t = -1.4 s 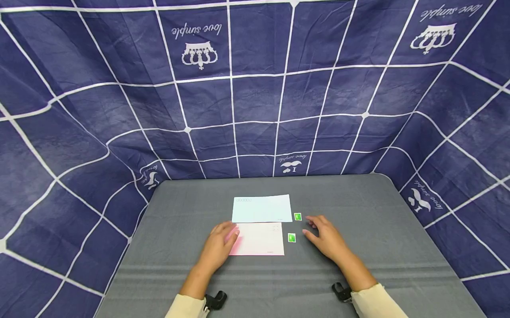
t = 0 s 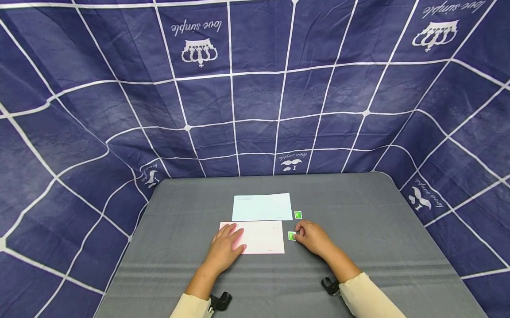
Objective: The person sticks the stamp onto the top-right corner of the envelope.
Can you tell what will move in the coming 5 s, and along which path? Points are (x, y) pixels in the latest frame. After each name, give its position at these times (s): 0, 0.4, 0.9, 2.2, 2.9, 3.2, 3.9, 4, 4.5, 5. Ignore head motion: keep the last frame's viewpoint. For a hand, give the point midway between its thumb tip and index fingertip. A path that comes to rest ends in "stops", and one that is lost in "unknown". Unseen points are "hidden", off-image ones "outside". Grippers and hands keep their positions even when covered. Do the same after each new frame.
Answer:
green postage stamp: (292, 236) (293, 236) (292, 236) (283, 230) (278, 228) (274, 227) (271, 226) stops
right hand: (294, 238) (295, 238) (296, 237) (286, 231) (279, 228) (276, 227) (273, 227) stops

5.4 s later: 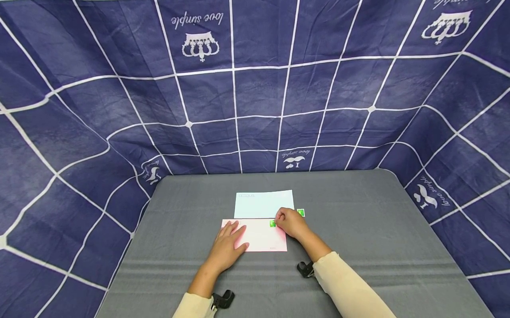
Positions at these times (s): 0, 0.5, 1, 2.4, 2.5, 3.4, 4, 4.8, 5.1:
right hand: (274, 224) (272, 224) (272, 228) (276, 224) (277, 224) (282, 219) (294, 213) (304, 212) (303, 213)

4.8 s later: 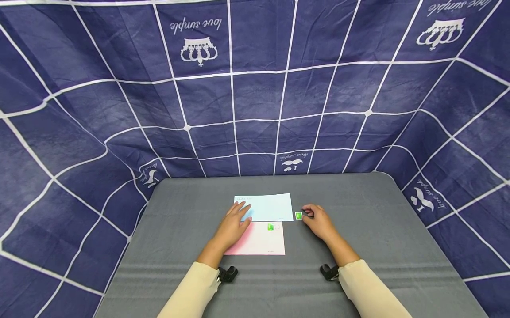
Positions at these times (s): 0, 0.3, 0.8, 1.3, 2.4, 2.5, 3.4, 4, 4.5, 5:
green postage stamp: (299, 216) (299, 216) (299, 215) (299, 214) (299, 211) (298, 209) (291, 204) (287, 199) (284, 196) (283, 197)
right hand: (302, 215) (301, 216) (300, 218) (302, 218) (302, 212) (300, 211) (292, 205) (288, 201) (285, 198) (284, 198)

